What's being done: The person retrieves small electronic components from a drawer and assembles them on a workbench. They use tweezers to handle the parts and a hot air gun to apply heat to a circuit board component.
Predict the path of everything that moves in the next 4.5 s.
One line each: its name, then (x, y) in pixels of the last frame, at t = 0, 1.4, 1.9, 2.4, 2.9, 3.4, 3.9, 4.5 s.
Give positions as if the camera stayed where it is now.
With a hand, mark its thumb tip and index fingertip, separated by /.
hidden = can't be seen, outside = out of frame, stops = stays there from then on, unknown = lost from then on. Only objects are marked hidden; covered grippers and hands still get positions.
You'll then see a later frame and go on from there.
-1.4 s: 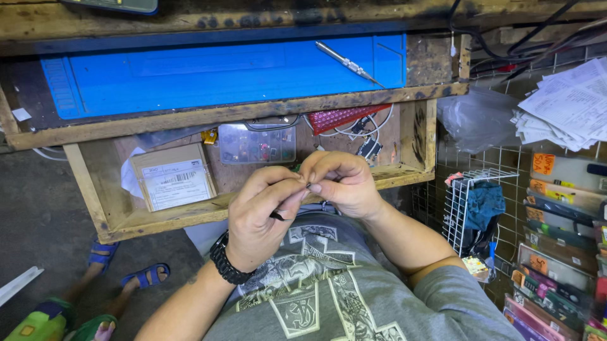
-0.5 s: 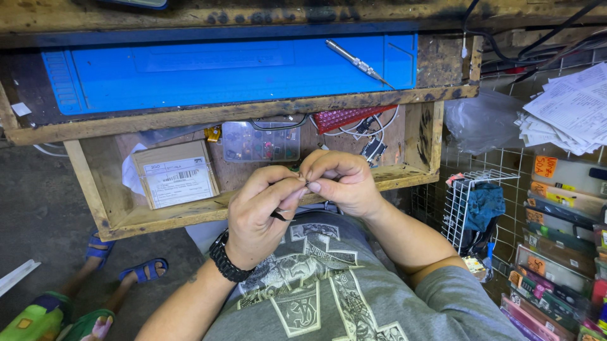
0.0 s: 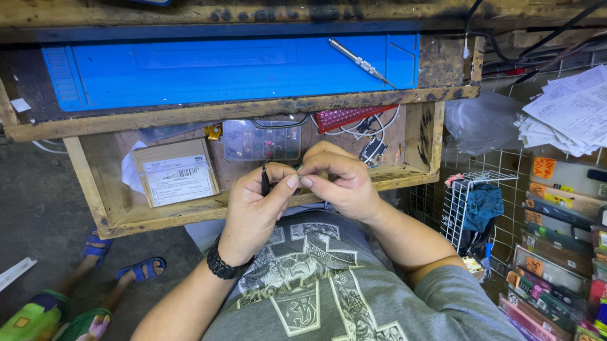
black tweezers: (265, 180) (166, 202) (194, 196) (220, 176) (216, 156) (233, 160) (246, 158) (247, 159)
tiny electronic component: (299, 176) hidden hidden hidden (252, 145) (267, 147) (282, 149) (283, 150)
tiny metal connector: hidden hidden (269, 156) (285, 143) (301, 135) (299, 140) (291, 150) (291, 149)
left hand: (294, 179)/(299, 182) (191, 191)/(198, 194) (222, 187)/(224, 188) (251, 169)/(251, 170) (247, 148)/(247, 148) (263, 154)/(266, 156) (274, 151)/(277, 156) (275, 152)/(279, 157)
right hand: (307, 182)/(304, 175) (271, 176)/(272, 172) (278, 151)/(274, 150) (298, 141)/(294, 139) (308, 144)/(309, 130) (306, 148)/(306, 134) (301, 155)/(299, 144) (301, 155)/(300, 144)

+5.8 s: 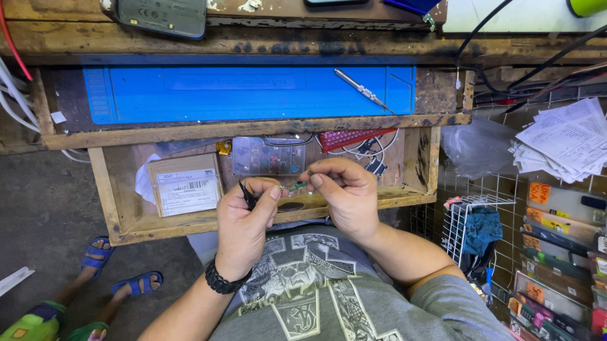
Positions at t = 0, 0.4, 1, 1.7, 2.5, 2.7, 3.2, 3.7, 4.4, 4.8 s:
black tweezers: (248, 196) (249, 196) (252, 196) (253, 196) (263, 195) (264, 195) (263, 193) (262, 194) (259, 210) (261, 210)
tiny metal connector: (308, 172) (306, 175) (304, 178) (296, 185) (291, 193) (293, 192) (296, 190) (295, 195) stops
left hand: (275, 190)/(278, 192) (277, 190)/(280, 192) (279, 190)/(282, 192) (279, 190)/(286, 193) (279, 189)/(288, 200) (280, 189)/(289, 200) (283, 190)/(289, 202) (284, 191)/(290, 204) (286, 205)/(287, 196) (289, 202)/(290, 197)
right hand: (317, 179)/(315, 169) (315, 182)/(311, 171) (314, 185)/(310, 173) (306, 191)/(299, 180) (298, 198)/(297, 196) (300, 194)/(300, 195) (303, 192)/(303, 195) (301, 196)/(303, 198) (306, 196)/(308, 197) (304, 197)/(304, 201)

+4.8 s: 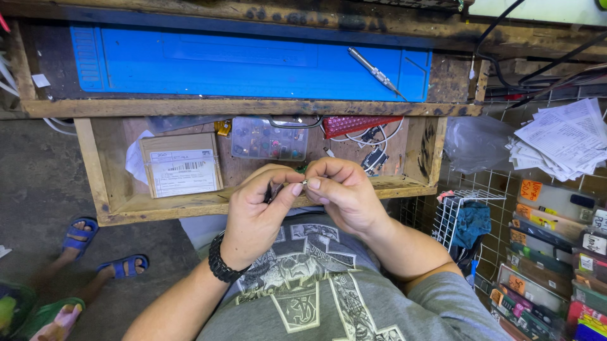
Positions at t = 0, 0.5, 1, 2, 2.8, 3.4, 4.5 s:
black tweezers: (269, 192) (267, 190) (272, 193) (272, 199) (274, 175) (270, 170) (256, 177)
small clear compartment box: (269, 138) (269, 138) (269, 138) (269, 138) (271, 145) (268, 148) (257, 167)
white USB cable: (373, 137) (373, 137) (373, 137) (373, 137) (373, 137) (343, 151) (360, 139)
left hand: (299, 186)/(299, 180) (299, 186)/(301, 183) (303, 192)/(302, 187) (302, 197)/(300, 190) (267, 183)/(277, 149) (269, 179)/(267, 146) (261, 188)/(262, 155)
right hand: (314, 182)/(313, 186) (315, 181)/(314, 187) (315, 183)/(312, 189) (316, 182)/(306, 186) (408, 165)/(408, 161) (357, 151)/(354, 132) (361, 181)/(357, 174)

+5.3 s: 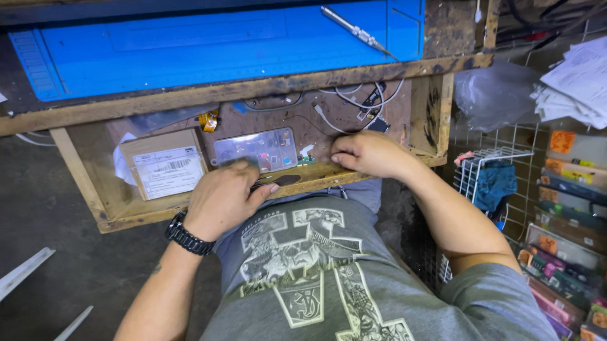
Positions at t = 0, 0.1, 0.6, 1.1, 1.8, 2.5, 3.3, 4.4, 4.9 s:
black tweezers: (262, 180) (262, 185) (264, 209) (262, 210) (210, 174) (148, 132) (156, 125) (215, 128) (233, 168)
large translucent parts case: (171, 118) (171, 118) (171, 118) (171, 118) (157, 114) (131, 115) (133, 107) (139, 99) (165, 132)
black phone circuit part: hidden hidden (271, 118) (267, 119) (279, 130) (282, 146) (275, 129) stops
left hand: (274, 189)/(249, 189) (276, 199)/(253, 197) (274, 215)/(253, 213) (275, 215)/(250, 216) (223, 126)/(161, 108) (153, 128)/(132, 110) (162, 121)/(139, 104) (184, 130)/(163, 96) (207, 168)/(202, 139)
right hand: (334, 160)/(337, 157) (332, 175)/(337, 171) (331, 194)/(331, 187) (275, 129)/(280, 113) (293, 132)/(286, 126) (303, 161)/(278, 146) (293, 100)/(297, 99) (284, 106)/(292, 102) (287, 103)/(293, 101)

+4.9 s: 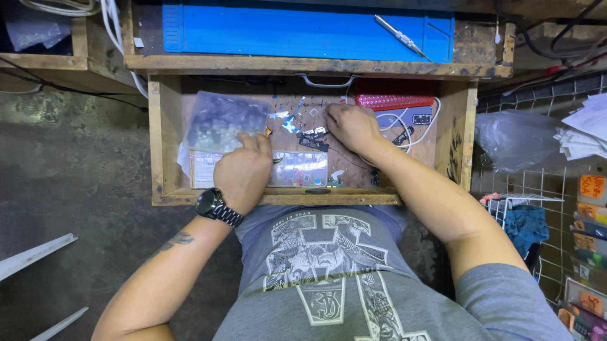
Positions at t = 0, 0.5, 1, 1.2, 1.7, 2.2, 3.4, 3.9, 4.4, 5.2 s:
black tweezers: (276, 160) (237, 148) hidden hidden hidden (228, 156) (223, 143) (232, 160) (225, 164) (238, 179)
large translucent parts case: (226, 123) (223, 116) (227, 118) (236, 121) (236, 118) (239, 121) (245, 128) (241, 127) (238, 136) (246, 139)
left hand: (255, 156)/(256, 132) (221, 145)/(233, 124) (208, 144)/(216, 126) (218, 148)/(226, 130) (214, 151)/(227, 129) (216, 154)/(227, 140) (218, 143)/(222, 131) (227, 145)/(225, 134) (222, 147)/(217, 135) (234, 166)/(234, 156)
right hand: (328, 117)/(333, 117) (328, 126)/(328, 125) (324, 153)/(321, 153) (313, 161)/(308, 161) (331, 149)/(329, 155) (310, 137)/(298, 133) (280, 146)/(278, 136) (277, 147)/(276, 137) (264, 156)/(254, 138) (290, 120)/(303, 147)

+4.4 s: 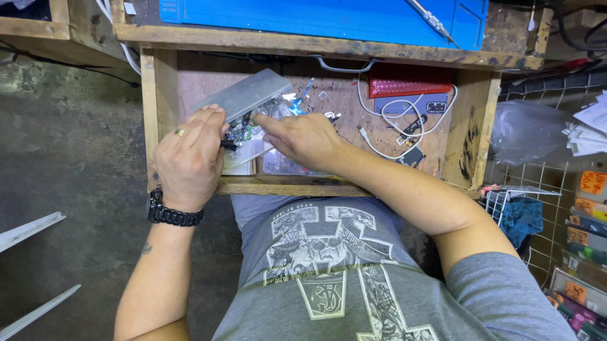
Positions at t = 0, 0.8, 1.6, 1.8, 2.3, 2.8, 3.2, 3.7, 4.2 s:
black tweezers: (229, 145) (240, 162) (249, 135) (217, 119) (242, 131) (277, 133) (268, 118) (261, 117) (261, 120)
small clear compartment box: (296, 158) (296, 158) (296, 158) (296, 158) (302, 152) (304, 151) (308, 144) stops
large translucent parts case: (242, 114) (249, 118) (255, 86) (216, 73) (219, 77) stops
left hand: (225, 126)/(220, 111) (236, 147)/(237, 136) (232, 119)/(239, 103) (201, 97)/(206, 85) (228, 131)/(236, 108) (276, 142)/(279, 125) (278, 127)/(277, 113) (274, 124)/(274, 118) (275, 126)/(275, 120)
right hand: (269, 138)/(259, 117) (298, 99)/(309, 130) (303, 89)/(314, 110) (346, 82)/(331, 103) (330, 161)/(337, 140) (330, 152)/(334, 146) (339, 132)/(333, 130) (343, 126)/(337, 131) (351, 120)/(341, 132)

